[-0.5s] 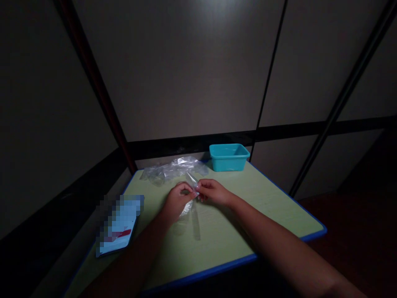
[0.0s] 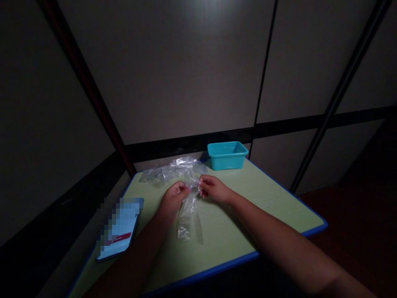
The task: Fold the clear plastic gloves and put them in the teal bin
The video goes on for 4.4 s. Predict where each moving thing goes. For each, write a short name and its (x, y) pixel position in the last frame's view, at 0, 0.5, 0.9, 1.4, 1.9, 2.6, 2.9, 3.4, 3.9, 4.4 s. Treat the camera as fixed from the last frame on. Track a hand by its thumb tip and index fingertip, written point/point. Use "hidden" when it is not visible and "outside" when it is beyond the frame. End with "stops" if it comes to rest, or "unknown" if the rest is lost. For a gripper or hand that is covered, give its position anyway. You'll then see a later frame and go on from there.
clear plastic glove: (189, 207) (189, 200) (190, 204) (196, 211) (202, 214) (203, 212) (201, 211) (201, 210) (195, 205) (195, 205)
left hand: (192, 188)/(187, 190) (176, 179)/(178, 180) (179, 181)/(179, 183) (192, 196)/(192, 193) (190, 189)/(188, 201) (189, 193)/(188, 196) (175, 181)/(176, 183) (196, 208)/(198, 190) (191, 199)/(187, 186) (195, 203)/(195, 190)
right hand: (196, 183)/(201, 187) (202, 173)/(206, 182) (199, 178)/(202, 181) (203, 180)/(202, 186) (208, 183)/(209, 185) (208, 184)/(207, 181) (210, 184)/(206, 176) (205, 182)/(205, 177) (201, 188)/(203, 184) (202, 197)/(206, 196)

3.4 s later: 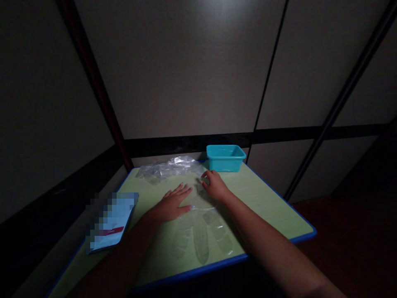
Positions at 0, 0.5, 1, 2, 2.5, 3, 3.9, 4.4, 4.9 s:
clear plastic glove: (195, 210) (189, 204) (190, 205) stops
left hand: (191, 208)/(193, 190) (186, 199)/(183, 185) (190, 203)/(190, 190) unknown
right hand: (202, 183)/(202, 178) (197, 188)/(199, 185) (197, 198)/(201, 196) (198, 196)/(206, 200) (205, 182)/(214, 192) (209, 177)/(216, 186) (202, 210)/(208, 201) (197, 195)/(201, 184) (196, 220)/(191, 190)

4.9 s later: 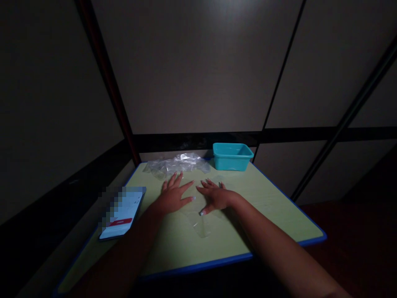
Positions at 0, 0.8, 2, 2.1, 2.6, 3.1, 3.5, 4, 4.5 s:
left hand: (193, 199)/(192, 182) (186, 181)/(181, 181) (196, 211)/(192, 184) (195, 202)/(190, 177) (196, 208)/(192, 187) (195, 205)/(187, 186) (194, 192)/(193, 185) (172, 168)/(174, 181) (169, 171)/(165, 185)
right hand: (201, 216)/(197, 187) (206, 184)/(203, 177) (201, 205)/(199, 178) (201, 191)/(203, 168) (203, 213)/(201, 183) (203, 208)/(200, 181) (207, 184)/(203, 177) (216, 164)/(222, 171) (213, 166)/(222, 173)

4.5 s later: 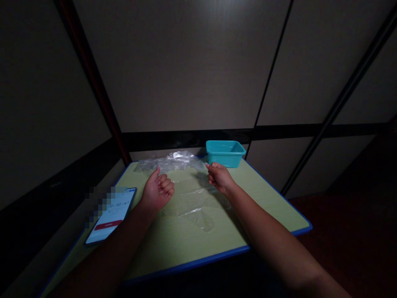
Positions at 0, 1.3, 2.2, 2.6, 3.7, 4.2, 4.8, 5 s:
left hand: (160, 169)/(156, 184) (160, 168)/(159, 181) (153, 165)/(160, 181) (153, 166)/(161, 179) (149, 168)/(154, 191) (146, 169)/(153, 192) (145, 168)/(156, 191) (156, 167)/(165, 195)

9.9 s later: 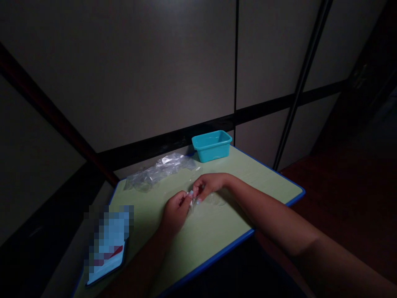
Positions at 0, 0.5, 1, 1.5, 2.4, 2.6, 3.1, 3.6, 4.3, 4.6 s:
left hand: (193, 195)/(189, 206) (192, 196)/(190, 205) (186, 193)/(184, 203) (193, 199)/(191, 192) (201, 216)/(189, 190) (202, 217)/(190, 190) (196, 204)/(193, 189) (200, 212)/(195, 192) (203, 214)/(202, 195) (201, 211)/(201, 193)
right hand: (200, 206)/(196, 200) (207, 212)/(204, 201) (215, 205)/(196, 178) (216, 208)/(196, 178) (197, 204)/(190, 176) (196, 205)/(189, 178) (203, 169)/(202, 170) unknown

